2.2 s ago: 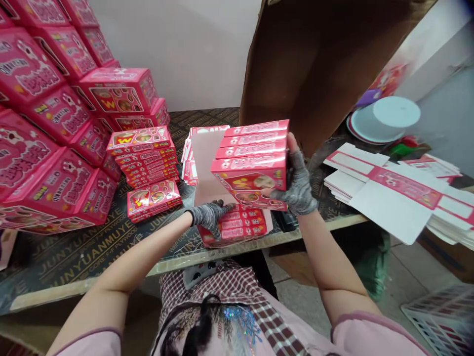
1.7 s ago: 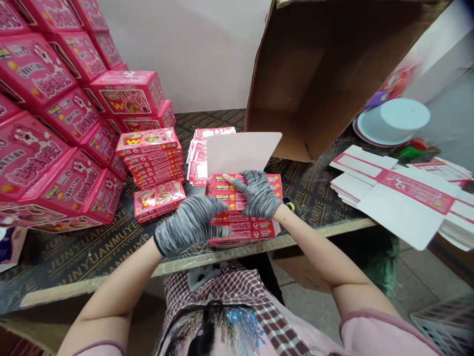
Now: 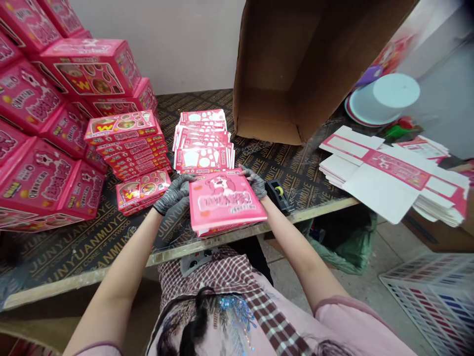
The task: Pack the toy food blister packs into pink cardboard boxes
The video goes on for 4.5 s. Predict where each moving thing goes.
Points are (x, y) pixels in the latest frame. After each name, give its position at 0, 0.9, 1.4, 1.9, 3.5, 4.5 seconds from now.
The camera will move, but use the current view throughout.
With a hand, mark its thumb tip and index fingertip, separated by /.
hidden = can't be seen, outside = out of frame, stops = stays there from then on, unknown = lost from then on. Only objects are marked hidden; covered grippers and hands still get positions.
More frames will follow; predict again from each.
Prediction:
left hand: (192, 184)/(195, 178) (208, 233)/(210, 224) (218, 232)/(220, 230) (238, 224)/(248, 225) (248, 223)/(245, 224) (248, 220)/(249, 221)
right hand: (242, 172)/(236, 171) (251, 220)/(244, 212) (252, 225)/(245, 219) (290, 203)/(291, 204) (252, 228)/(252, 237) unknown

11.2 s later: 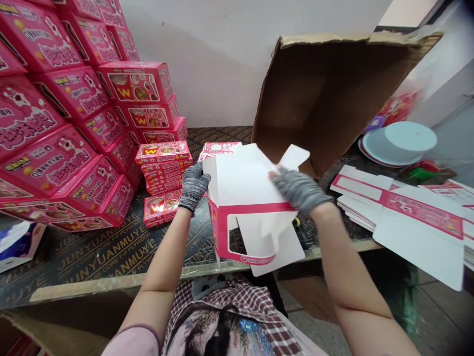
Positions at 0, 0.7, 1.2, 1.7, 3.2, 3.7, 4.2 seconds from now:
pink display box with bear lid: (252, 213) (229, 220) (223, 215) (223, 221) (246, 204) stops
right hand: (280, 184)/(273, 174) (239, 212)/(246, 204) (233, 198)/(241, 182) (226, 197)/(225, 194) (270, 233)/(268, 205) (203, 158)/(194, 157) unknown

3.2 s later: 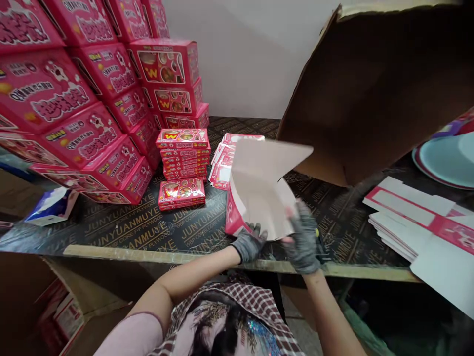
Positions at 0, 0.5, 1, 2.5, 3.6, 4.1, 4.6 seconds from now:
pink display box with bear lid: (261, 203) (259, 202) (259, 202) (259, 217) (256, 209) stops
bunch of pink toy food packs: (183, 141) (183, 141) (185, 145) (279, 161) (259, 222) stops
bunch of pink toy food packs: (185, 163) (185, 163) (185, 163) (185, 163) (185, 163) (185, 162) (173, 177)
left hand: (272, 253)/(276, 239) (157, 124)/(168, 139) (161, 145)/(166, 156) (237, 224)/(246, 204) unknown
right hand: (285, 240)/(287, 209) (222, 148)/(213, 146) unknown

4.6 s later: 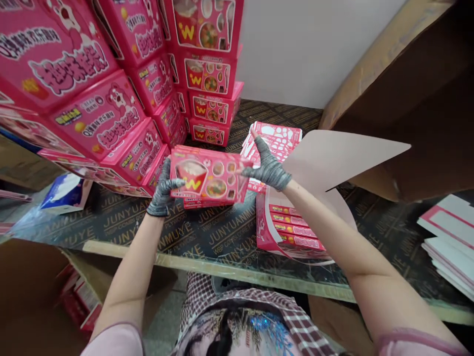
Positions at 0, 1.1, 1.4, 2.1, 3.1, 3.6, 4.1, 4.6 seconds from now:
pink display box with bear lid: (300, 222) (300, 222) (303, 231) (321, 250) (296, 239) (283, 229) (294, 237) (290, 235)
bunch of pink toy food packs: (209, 177) (293, 183) (304, 200) (320, 223) (287, 217) (281, 210) hidden hidden
left hand: (185, 176)/(180, 156) (222, 197)/(218, 175) (286, 245)/(300, 211) (299, 263)/(289, 238) (278, 223)/(277, 209) unknown
right hand: (232, 173)/(243, 134) (365, 263)/(327, 175) unknown

